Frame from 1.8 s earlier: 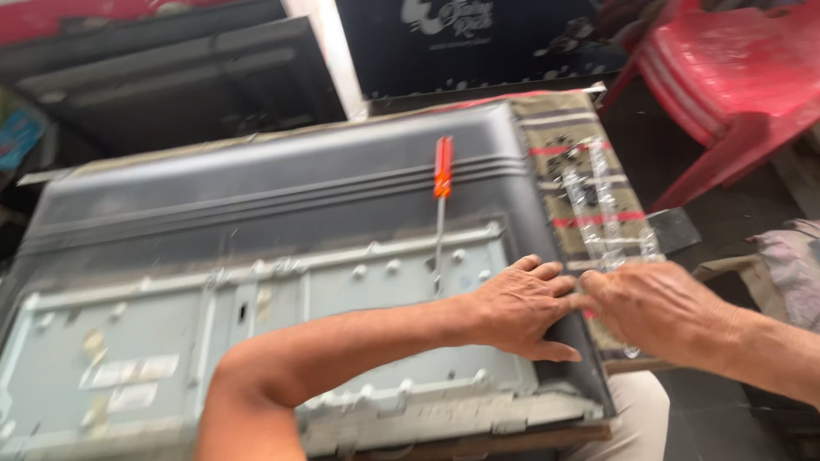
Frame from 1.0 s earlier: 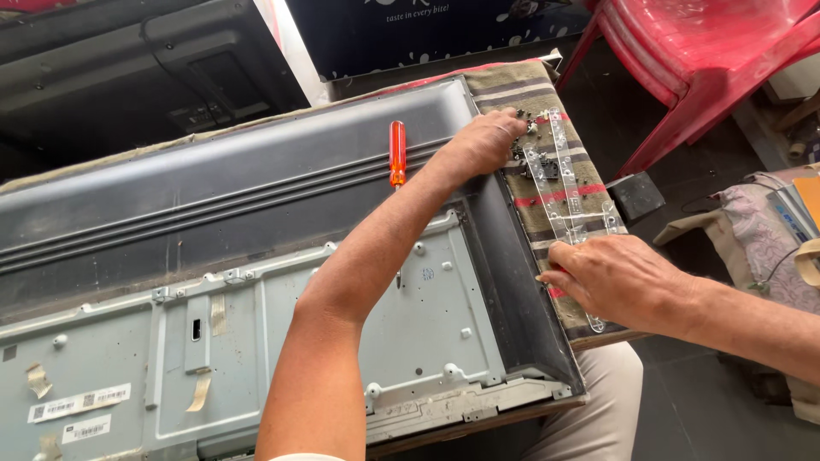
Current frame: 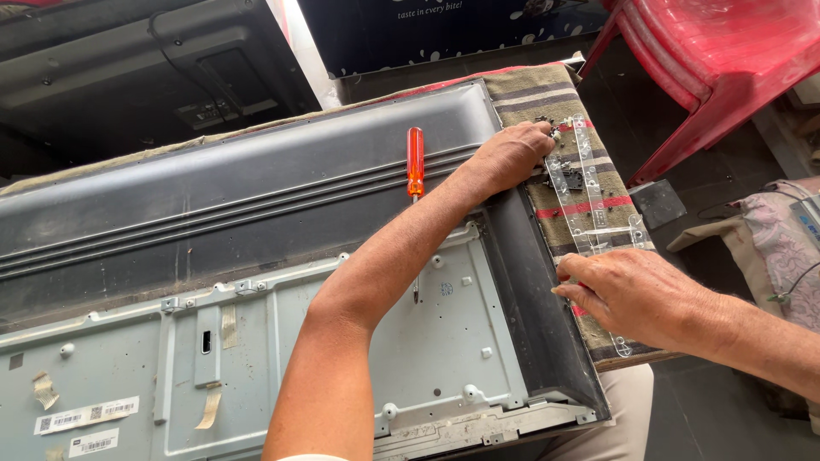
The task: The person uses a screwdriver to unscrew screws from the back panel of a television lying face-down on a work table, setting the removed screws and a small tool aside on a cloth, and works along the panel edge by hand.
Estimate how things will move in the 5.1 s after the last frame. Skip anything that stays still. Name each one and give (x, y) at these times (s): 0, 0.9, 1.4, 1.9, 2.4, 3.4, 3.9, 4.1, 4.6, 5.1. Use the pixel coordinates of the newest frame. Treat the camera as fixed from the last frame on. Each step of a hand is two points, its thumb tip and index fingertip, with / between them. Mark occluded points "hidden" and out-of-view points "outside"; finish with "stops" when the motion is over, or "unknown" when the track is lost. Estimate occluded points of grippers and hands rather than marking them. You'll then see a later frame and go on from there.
small red screwdriver: (566, 282) (581, 266) (394, 108) (352, 137) (355, 108) (408, 86) hidden hidden hidden hidden
handful of small black screws: (548, 134) (380, 146) (274, 153) (287, 158) (289, 146) hidden hidden hidden hidden hidden
left hand: (541, 160)/(542, 157) (395, 84)/(403, 77) (310, 129)/(318, 128) (321, 132)/(332, 126) (333, 110)/(343, 118) (366, 79)/(382, 92) (385, 91)/(388, 96) stops
right hand: (554, 294)/(572, 283) (563, 276)/(577, 261) (373, 116)/(376, 105) (322, 135)/(335, 140) (335, 117)/(344, 116) (377, 88)/(385, 89) (409, 93)/(411, 87) stops

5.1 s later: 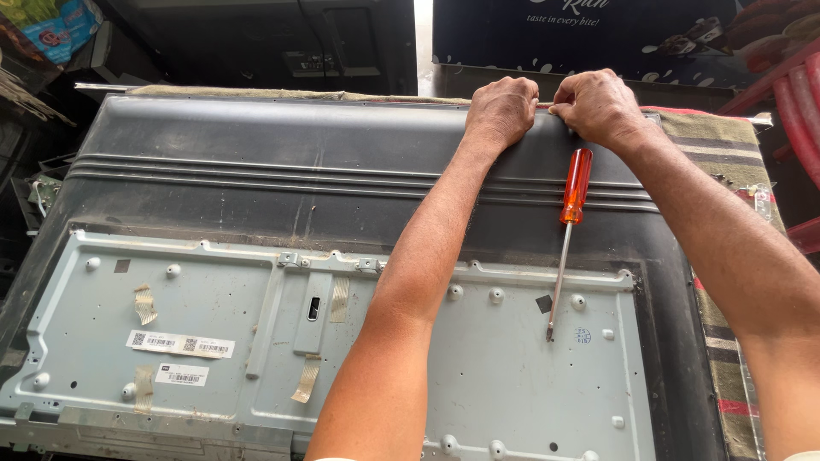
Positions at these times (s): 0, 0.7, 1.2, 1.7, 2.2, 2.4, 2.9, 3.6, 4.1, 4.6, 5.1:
small red screwdriver: hidden (608, 101) (586, 91) (578, 91) (576, 90) (575, 91) (570, 85) (556, 98) (561, 94) (566, 89) (563, 97)
left hand: (535, 97)/(533, 104) (539, 103)/(547, 107) (535, 108)/(558, 107) (538, 107)/(557, 108) (538, 109)/(556, 108) (536, 109)/(554, 109) (535, 109)/(552, 109) (528, 111)/(543, 110) (531, 107)/(545, 108) (536, 107)/(551, 105) (535, 98)/(552, 96)
right hand: (553, 106)/(558, 104) (588, 90)/(582, 84) (588, 72)/(585, 68) (578, 74)/(575, 70) (577, 74)/(572, 71) (575, 72)/(573, 71) (563, 65)/(570, 70) (548, 86)/(573, 92) (555, 80)/(576, 88) (556, 82)/(579, 78) (558, 89)/(584, 89)

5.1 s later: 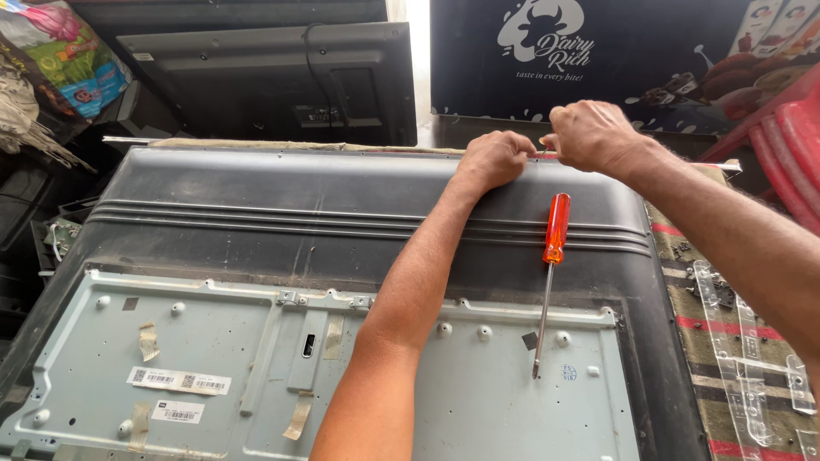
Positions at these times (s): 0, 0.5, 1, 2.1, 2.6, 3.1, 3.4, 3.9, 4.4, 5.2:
small red screwdriver: (546, 149) (542, 149) (546, 141) (541, 149) (499, 136) (454, 121) (469, 137) stops
left hand: (521, 150)/(537, 147) (468, 123)/(477, 102) (480, 104)/(485, 101) (434, 117)/(434, 126) (431, 105)/(433, 125) (432, 106)/(437, 130) (432, 111)/(442, 124) (432, 113)/(445, 126) stops
right hand: (541, 141)/(565, 141) (538, 140)/(563, 147) (536, 142)/(553, 135) (530, 133)/(549, 134) (448, 112)/(446, 114) (428, 124)/(436, 123) (454, 146)/(457, 143) (454, 152)/(457, 148) (457, 153)/(457, 149) (450, 155)/(455, 150)

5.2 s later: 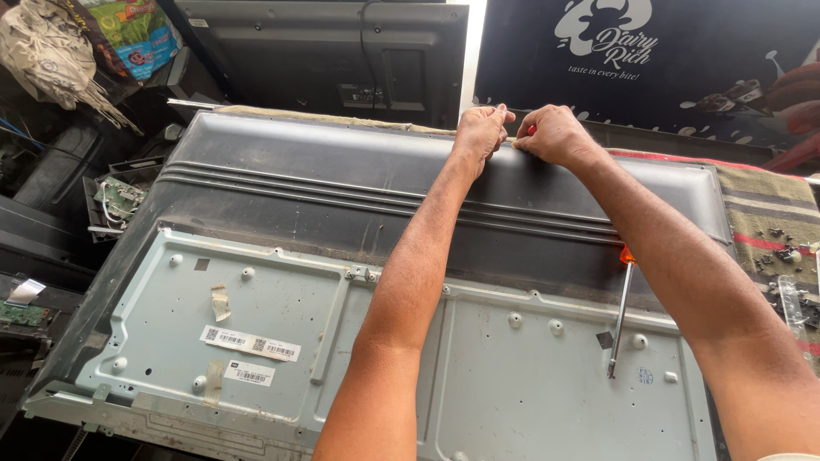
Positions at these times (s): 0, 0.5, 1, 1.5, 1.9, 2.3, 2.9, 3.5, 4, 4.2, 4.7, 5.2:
left hand: (504, 101)/(515, 117) (509, 104)/(518, 120) (517, 112)/(521, 129) (513, 129)/(518, 139) (508, 135)/(518, 142) (510, 133)/(517, 142) (510, 136)/(519, 144) (512, 137)/(517, 144) (517, 131)/(517, 143) (517, 134)/(517, 142) (523, 126)/(519, 143) (525, 125)/(518, 144)
right hand: (513, 146)/(517, 141) (509, 145)/(519, 139) (521, 124)/(527, 133) (531, 100)/(534, 101) (530, 116)/(533, 118) (526, 118)/(527, 118) (529, 129)/(529, 126) (539, 135)/(534, 134) (524, 121)/(531, 128) (521, 116)/(533, 124) (519, 120)/(541, 128) (524, 125)/(544, 130)

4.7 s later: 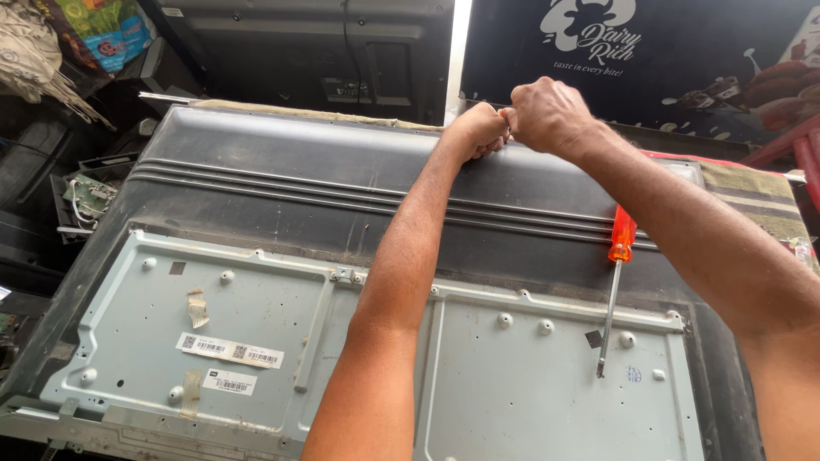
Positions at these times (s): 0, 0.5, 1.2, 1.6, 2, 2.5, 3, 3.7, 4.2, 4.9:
handful of small black screws: hidden hidden hidden (380, 125) (376, 134) (377, 140) (378, 140) (381, 144) (384, 146) (389, 147)
left hand: (509, 121)/(506, 138) (511, 120)/(504, 140) (427, 110)/(439, 91) (382, 122)/(390, 98) (374, 102)/(387, 107) (375, 112)/(393, 115) (386, 109)/(392, 109) (390, 106)/(396, 120) (392, 104)/(399, 119) (387, 112)/(402, 119)
right hand: (506, 115)/(527, 123) (510, 120)/(531, 125) (502, 118)/(523, 112) (499, 116)/(521, 115) (502, 118)/(525, 121) (506, 116)/(532, 125) (501, 113)/(526, 118) (439, 91)/(440, 93) (391, 118)/(393, 115) (424, 128)/(425, 124)

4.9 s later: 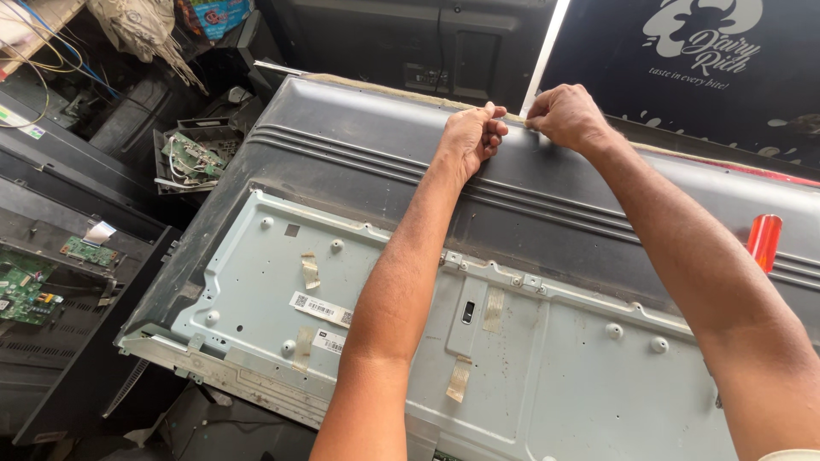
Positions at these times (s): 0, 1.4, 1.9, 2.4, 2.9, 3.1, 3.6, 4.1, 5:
small red screwdriver: hidden hidden (568, 110) (559, 92) (552, 94) (552, 94) (553, 96) (548, 96) (545, 106)
left hand: (492, 103)/(505, 112) (493, 108)/(507, 112) (495, 109)/(509, 112) (516, 116)/(525, 113) (516, 126)/(526, 123) stops
right hand: (526, 124)/(527, 119) (525, 125)/(527, 117) (556, 66)/(554, 70) (551, 94)/(553, 88) (543, 101)/(543, 97) (543, 101)/(543, 97) (544, 102)/(544, 97) (540, 101)/(541, 98) (542, 108)/(555, 106)

